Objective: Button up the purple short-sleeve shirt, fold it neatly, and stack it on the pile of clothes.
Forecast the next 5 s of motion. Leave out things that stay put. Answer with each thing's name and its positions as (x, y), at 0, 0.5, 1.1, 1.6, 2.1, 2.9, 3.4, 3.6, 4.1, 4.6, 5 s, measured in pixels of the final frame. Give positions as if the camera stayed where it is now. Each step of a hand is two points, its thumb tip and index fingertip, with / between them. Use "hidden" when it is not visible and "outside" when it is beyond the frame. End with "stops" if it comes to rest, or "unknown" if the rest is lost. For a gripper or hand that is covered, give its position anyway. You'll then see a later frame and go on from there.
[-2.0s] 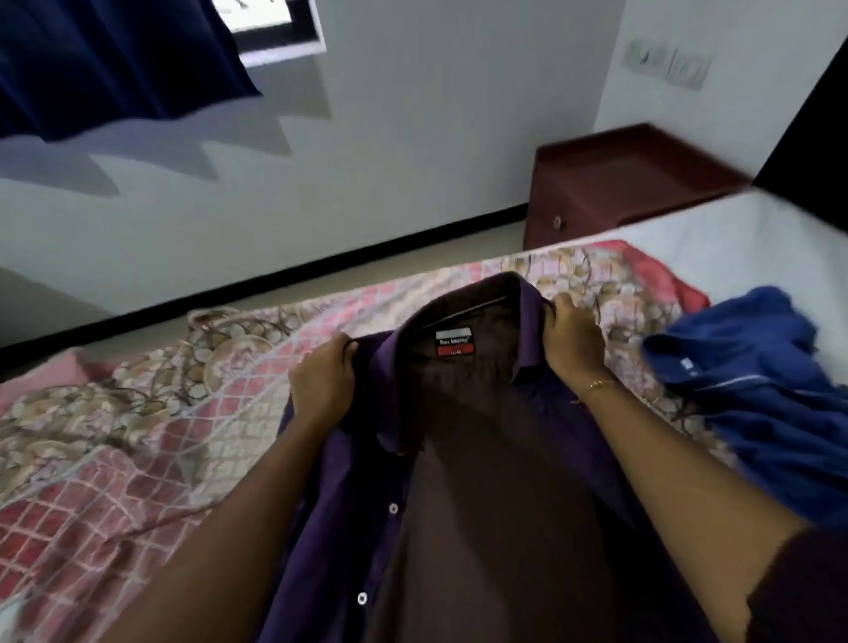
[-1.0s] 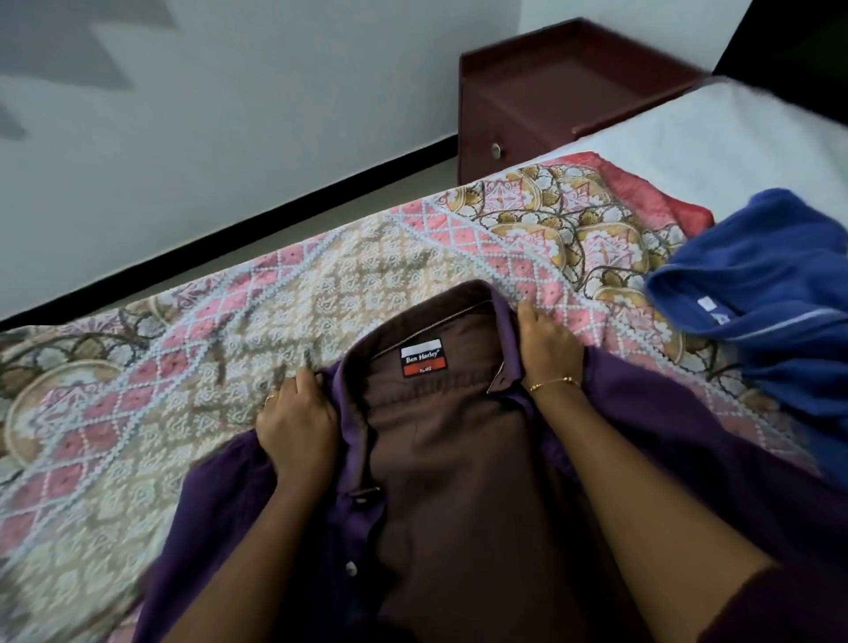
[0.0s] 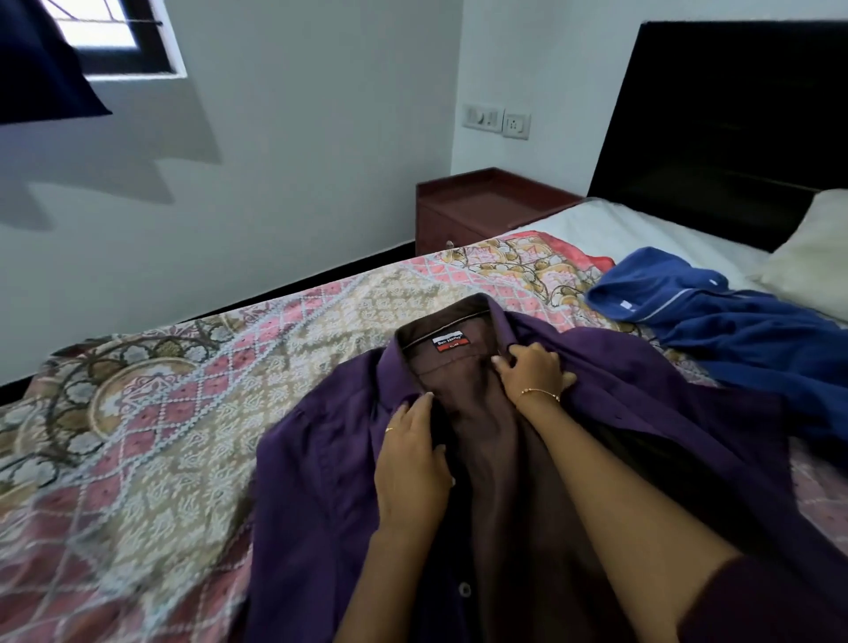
purple short-sleeve shirt: (490, 497) (495, 516) (501, 524) (501, 526) (504, 529) (502, 532) (503, 535) (507, 535) (533, 564) (532, 586) (529, 591)
left hand: (431, 443)/(425, 388) (447, 404)/(436, 394) (468, 398)/(464, 398) (468, 400)/(468, 389) (459, 405)/(467, 388) (460, 402)/(456, 396) (461, 404)/(472, 400) (449, 424)/(463, 385) (482, 490)/(470, 472) (471, 471)/(462, 470) (486, 479)/(491, 468)
right hand: (498, 352)/(511, 353) (466, 399)/(464, 388) (495, 394)/(495, 390) (485, 403)/(483, 389) (489, 400)/(482, 392) (476, 408)/(475, 402) (498, 394)/(497, 402) (525, 432)/(513, 433) (544, 458)/(534, 449) (500, 490)/(497, 468) (525, 489)/(530, 486)

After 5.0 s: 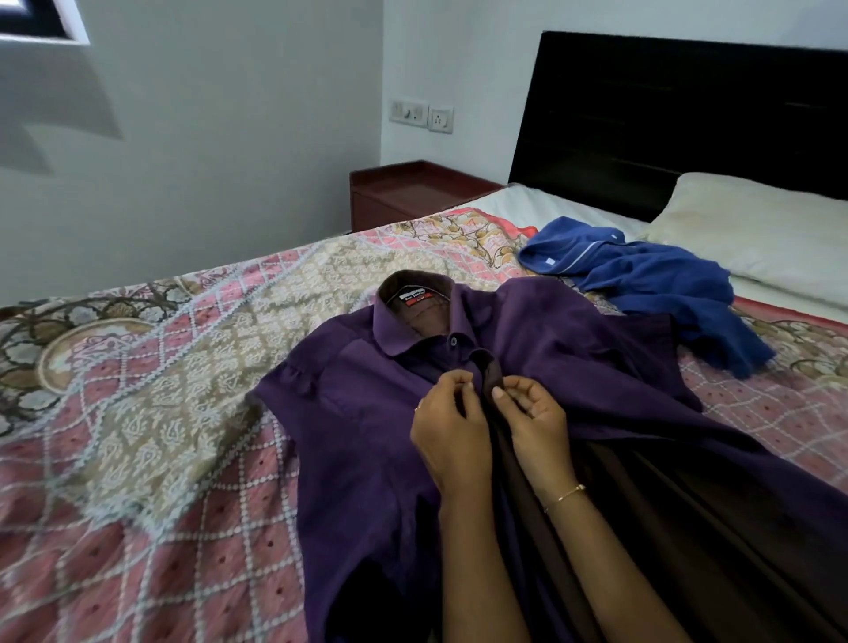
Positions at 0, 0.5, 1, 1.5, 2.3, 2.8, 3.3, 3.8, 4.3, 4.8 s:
purple short-sleeve shirt: (506, 464) (519, 469) (515, 474) (514, 477) (516, 484) (517, 485) (555, 473) (575, 485) (583, 511) (577, 517)
left hand: (463, 382)/(466, 375) (472, 388)/(469, 375) (470, 391)/(478, 379) (471, 396)/(473, 391) (475, 388)/(475, 382) (474, 385)/(470, 387) (491, 440)/(483, 396) (481, 485)/(486, 468) (486, 478)/(459, 464) (487, 474)/(496, 470)
right hand: (494, 392)/(498, 384) (496, 380)/(494, 374) (486, 388)/(479, 380) (483, 395)/(480, 389) (488, 387)/(486, 387) (488, 383)/(490, 386) (512, 431)/(497, 408) (590, 423)/(581, 426) (542, 452)/(517, 440) (527, 481)/(521, 472)

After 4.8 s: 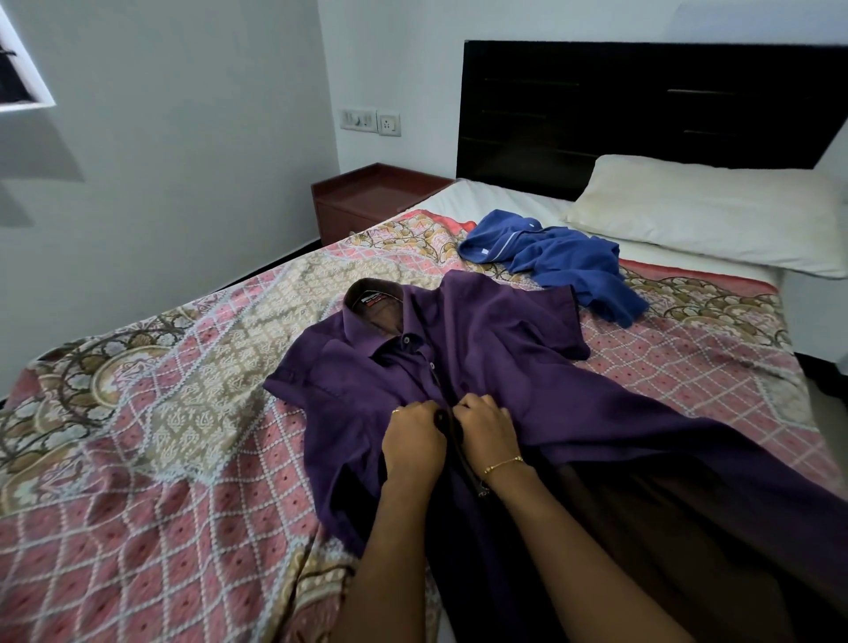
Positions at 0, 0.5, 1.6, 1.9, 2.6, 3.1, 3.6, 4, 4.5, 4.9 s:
purple short-sleeve shirt: (490, 437) (484, 438) (465, 443) (461, 444) (463, 443) (462, 442) (485, 438) stops
left hand: (425, 416)/(434, 415) (433, 396)/(424, 403) (430, 386)/(442, 388) (423, 384)/(431, 391) (415, 388)/(425, 387) (422, 375)/(422, 367) (475, 415)/(437, 335) (451, 423)/(450, 418) (459, 364)/(455, 367) (465, 374)/(471, 368)
right hand: (456, 419)/(454, 415) (469, 377)/(468, 381) (443, 387)/(441, 375) (438, 390)/(431, 382) (430, 386)/(425, 385) (438, 373)/(434, 373) (504, 386)/(501, 377) (483, 394)/(487, 393) (485, 375)/(487, 372) (483, 368)/(483, 362)

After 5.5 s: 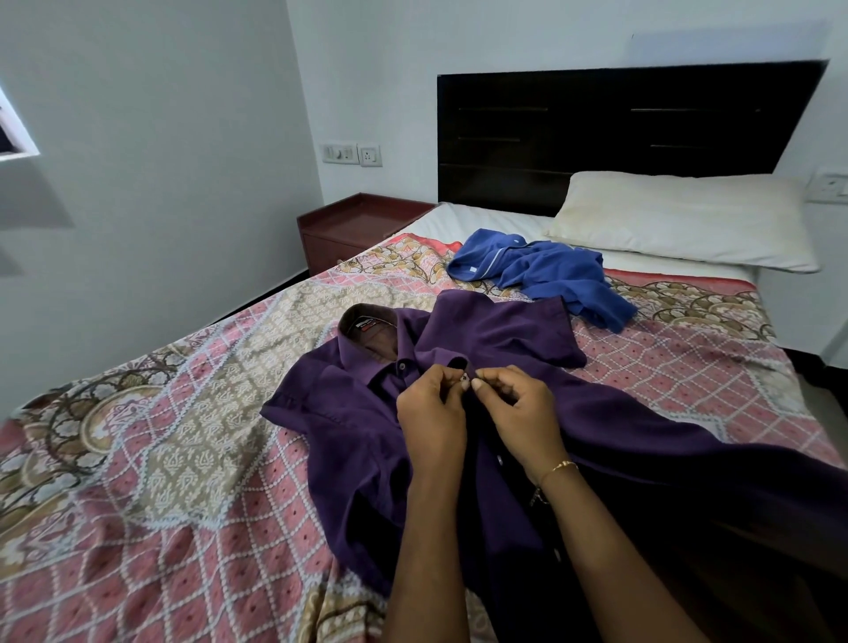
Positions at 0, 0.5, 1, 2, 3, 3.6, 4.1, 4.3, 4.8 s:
left hand: (460, 383)/(467, 378) (459, 385)/(463, 374) (457, 379)/(462, 379) (481, 372)/(472, 368) (472, 363)/(471, 352) (471, 360)/(472, 352) (462, 366)/(465, 361) (461, 370)/(461, 367) (464, 373)/(473, 367)
right hand: (475, 378)/(468, 376) (464, 382)/(459, 382) (457, 375)/(457, 382) (476, 367)/(475, 368) (478, 355)/(477, 347) (479, 354)/(474, 348) (478, 360)/(463, 357) (474, 366)/(460, 360) (473, 372)/(469, 368)

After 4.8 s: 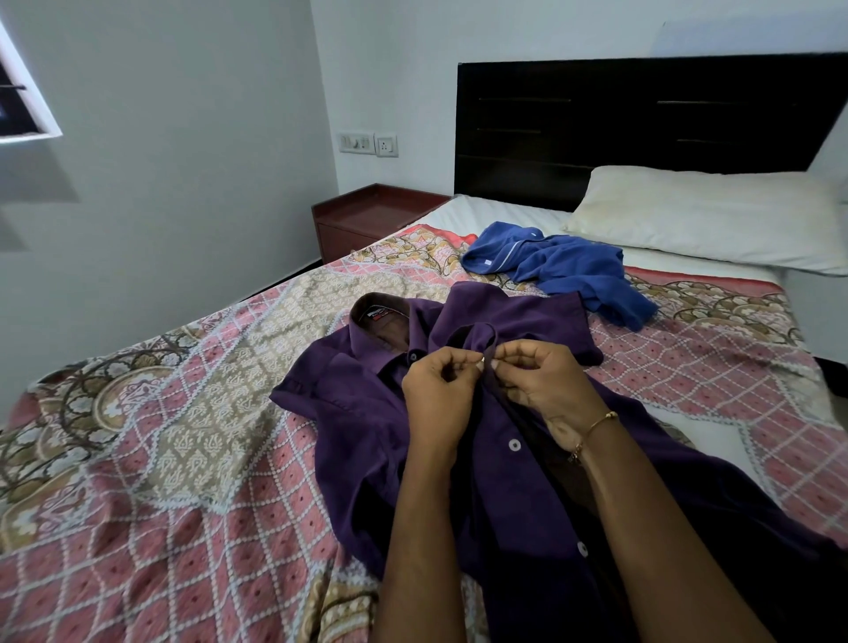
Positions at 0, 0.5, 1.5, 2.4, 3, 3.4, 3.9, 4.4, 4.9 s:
left hand: (477, 364)/(487, 358) (451, 353)/(463, 361) (468, 355)/(468, 338) (466, 347)/(471, 345) (468, 353)/(477, 350) (458, 352)/(465, 352) (469, 358)/(478, 356) (458, 357)/(475, 358) (442, 354)/(449, 362)
right hand: (486, 363)/(483, 358) (471, 358)/(470, 359) (499, 347)/(496, 325) (477, 340)/(485, 319) (477, 343)/(481, 325) (468, 348)/(470, 328) (467, 349)/(479, 336) (474, 352)/(488, 333) (472, 356)/(480, 346)

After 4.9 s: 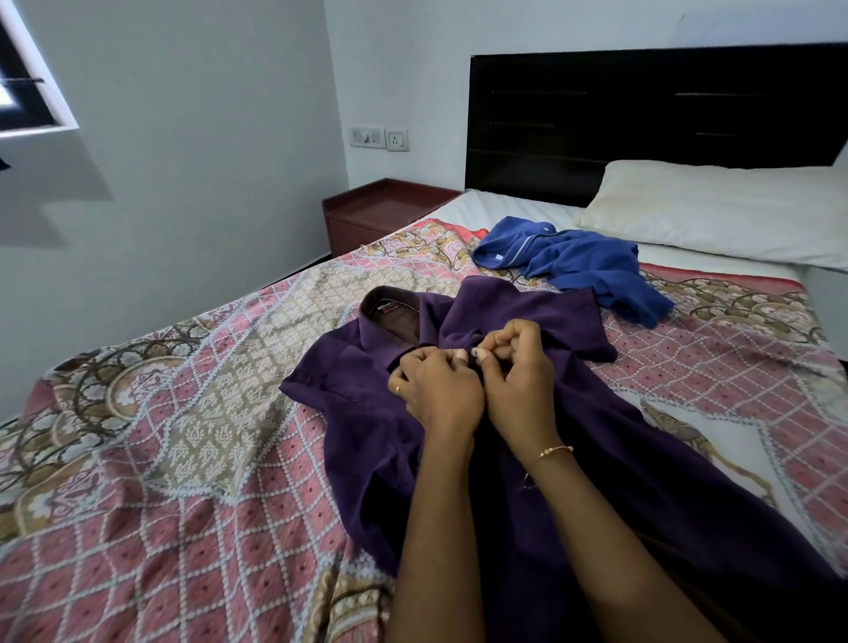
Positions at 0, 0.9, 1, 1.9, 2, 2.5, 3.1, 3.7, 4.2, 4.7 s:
left hand: (454, 348)/(461, 356) (495, 360)/(499, 346) (490, 359)/(500, 340) (482, 353)/(508, 338) (474, 363)/(509, 338) (508, 349)/(495, 325) (497, 344)/(480, 340) (492, 348)/(495, 338) (488, 345)/(488, 345) (490, 346)/(497, 349)
right hand: (485, 350)/(494, 340) (508, 336)/(515, 329) (495, 342)/(506, 329) (544, 317)/(547, 315) (551, 315)/(556, 312) (514, 340)/(516, 333) (508, 345)/(511, 337) (505, 343)/(506, 334) (502, 341)/(506, 335) (488, 345)/(500, 334)

